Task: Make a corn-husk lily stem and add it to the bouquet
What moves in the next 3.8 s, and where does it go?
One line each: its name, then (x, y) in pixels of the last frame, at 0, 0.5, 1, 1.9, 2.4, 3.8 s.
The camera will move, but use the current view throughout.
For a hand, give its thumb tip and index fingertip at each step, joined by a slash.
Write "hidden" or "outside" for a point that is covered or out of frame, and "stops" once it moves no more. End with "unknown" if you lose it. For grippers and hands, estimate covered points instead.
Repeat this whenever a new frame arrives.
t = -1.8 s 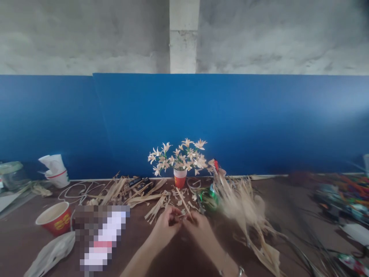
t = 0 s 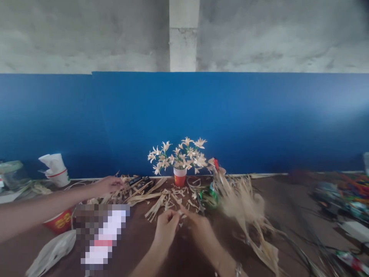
thin wooden stick: (176, 203) (175, 208) (193, 193) (187, 206) (187, 202) (177, 209)
left hand: (179, 213)/(179, 222) (180, 212)/(179, 221) (176, 223)/(177, 231) (182, 222)/(183, 227) (186, 222)/(184, 226) (180, 212)/(180, 218)
right hand: (192, 220)/(182, 206) (186, 222)/(177, 211) (206, 210)/(197, 195) (188, 221)/(187, 223) (189, 219)/(190, 225) (182, 220)/(177, 210)

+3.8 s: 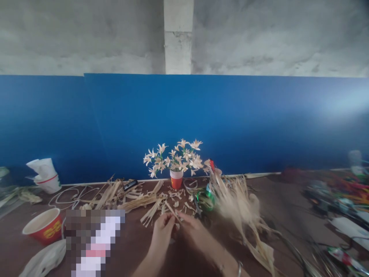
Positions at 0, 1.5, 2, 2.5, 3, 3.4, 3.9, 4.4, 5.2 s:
thin wooden stick: (173, 212) (180, 205) (172, 211) (169, 212) (181, 204) (184, 206) (172, 212) (170, 211) (185, 213)
small corn-husk petal: (177, 224) (180, 220) (177, 225) (176, 226) (180, 217) (183, 218) (179, 221) (178, 224) hidden
left hand: (177, 216)/(177, 221) (176, 225)/(180, 231) (175, 217)/(177, 224) (174, 217)/(174, 228) (179, 219)/(181, 225) (182, 219)/(180, 223) (180, 220)/(179, 224) (179, 215)/(176, 226) (170, 226)/(173, 231)
right hand: (178, 224)/(174, 213) (186, 221)/(185, 219) (203, 190)/(196, 192) (185, 233)/(172, 216) (185, 218)/(183, 218) (183, 222)/(185, 227) (182, 224)/(175, 216) (187, 228)/(175, 214) (195, 222)/(191, 224)

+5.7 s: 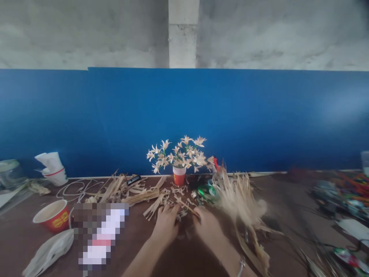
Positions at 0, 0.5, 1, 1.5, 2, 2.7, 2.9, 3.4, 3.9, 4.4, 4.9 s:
thin wooden stick: (189, 208) (188, 202) (181, 207) (183, 210) (188, 207) (187, 208) (187, 208) (183, 200) (183, 200) (177, 207) (173, 205)
small corn-husk petal: hidden hidden hidden hidden hidden hidden hidden (185, 217) (185, 216) (178, 212) (178, 213)
left hand: (175, 224)/(182, 205) (177, 213)/(180, 200) (166, 207)/(170, 204) (174, 219)/(179, 215) (174, 218)/(177, 219) (175, 217)/(179, 216) (176, 213)/(180, 214) (182, 214)/(184, 217) (183, 218)/(185, 219) (180, 209)/(181, 213) (177, 210)/(177, 219)
right hand: (197, 216)/(194, 219) (193, 215)/(190, 215) (191, 214)/(188, 220) (190, 219)/(189, 220) (194, 215)/(192, 218) (194, 215)/(191, 218) (194, 214)/(190, 217) (189, 215)/(188, 218) (189, 215)/(191, 220) (185, 215)/(181, 205) (190, 226)/(177, 207)

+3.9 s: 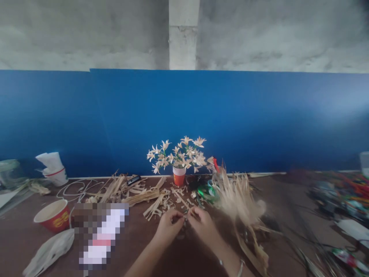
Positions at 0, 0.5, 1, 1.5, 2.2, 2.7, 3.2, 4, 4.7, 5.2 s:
thin wooden stick: (183, 200) (176, 208) (173, 205) (177, 210) (172, 203) (186, 212) (189, 205) (192, 201) (186, 199) (165, 248)
small corn-husk petal: (185, 216) (178, 212) (177, 214) (176, 213) (177, 213) (174, 215) hidden hidden hidden hidden
small corn-husk petal: hidden hidden hidden hidden hidden hidden hidden hidden (182, 210) (150, 193)
left hand: (183, 218)/(185, 219) (180, 209)/(180, 213) (177, 210)/(176, 219) (178, 208)/(180, 214) (177, 208)/(177, 218) (171, 215)/(174, 219) (172, 224)/(178, 222) (172, 215)/(178, 216) (178, 212)/(179, 212) (150, 198)/(150, 195)
right hand: (189, 215)/(191, 220) (185, 215)/(180, 205) (189, 226)/(176, 208) (185, 218)/(182, 203) (191, 224)/(177, 205) (195, 226)/(193, 225) (197, 219)/(197, 224) (195, 213)/(196, 218) (190, 212)/(187, 212) (186, 243)/(175, 244)

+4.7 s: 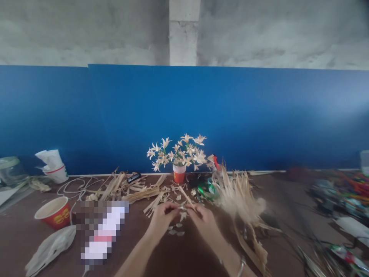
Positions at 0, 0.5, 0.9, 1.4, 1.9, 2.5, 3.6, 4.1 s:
thin wooden stick: (186, 197) (165, 244) (171, 223) (188, 196) (196, 199) (199, 229) stops
bundle of dried corn husks: (240, 199) (240, 199) (240, 199) (240, 199) (240, 199) (240, 199) (241, 201) (247, 210)
small corn-husk petal: (182, 207) (151, 190) (156, 191) (144, 185) hidden hidden hidden hidden
left hand: (178, 210)/(179, 209) (150, 195)/(150, 193) (155, 195)/(154, 191) (143, 191)/(142, 187) (147, 198)/(150, 194) (147, 200)/(148, 195) (155, 201)/(159, 196) (173, 205)/(177, 203)
right hand: (190, 210)/(187, 209) (186, 240)/(175, 241) (191, 226)/(177, 219) (201, 208)/(194, 196) (209, 214)/(201, 200) (211, 207)/(205, 204) (214, 191)/(210, 187) (216, 203)/(210, 205)

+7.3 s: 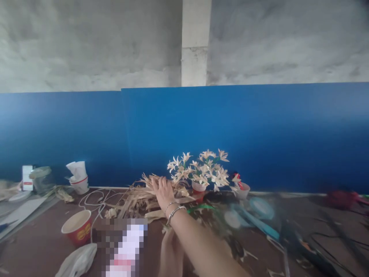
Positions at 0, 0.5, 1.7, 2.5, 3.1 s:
single pale corn husk: hidden (206, 239) (199, 222) (201, 231) (200, 229)
shiny green ribbon: hidden (187, 215) (231, 223) stops
left hand: (179, 229)/(180, 228) (172, 222)/(171, 222) (176, 202)/(176, 201) (201, 241)/(199, 244) (201, 244)/(202, 249)
right hand: (160, 190)/(154, 179) (192, 209)/(182, 210) (204, 231)/(201, 222) (202, 247)/(203, 244) (203, 245)/(203, 248)

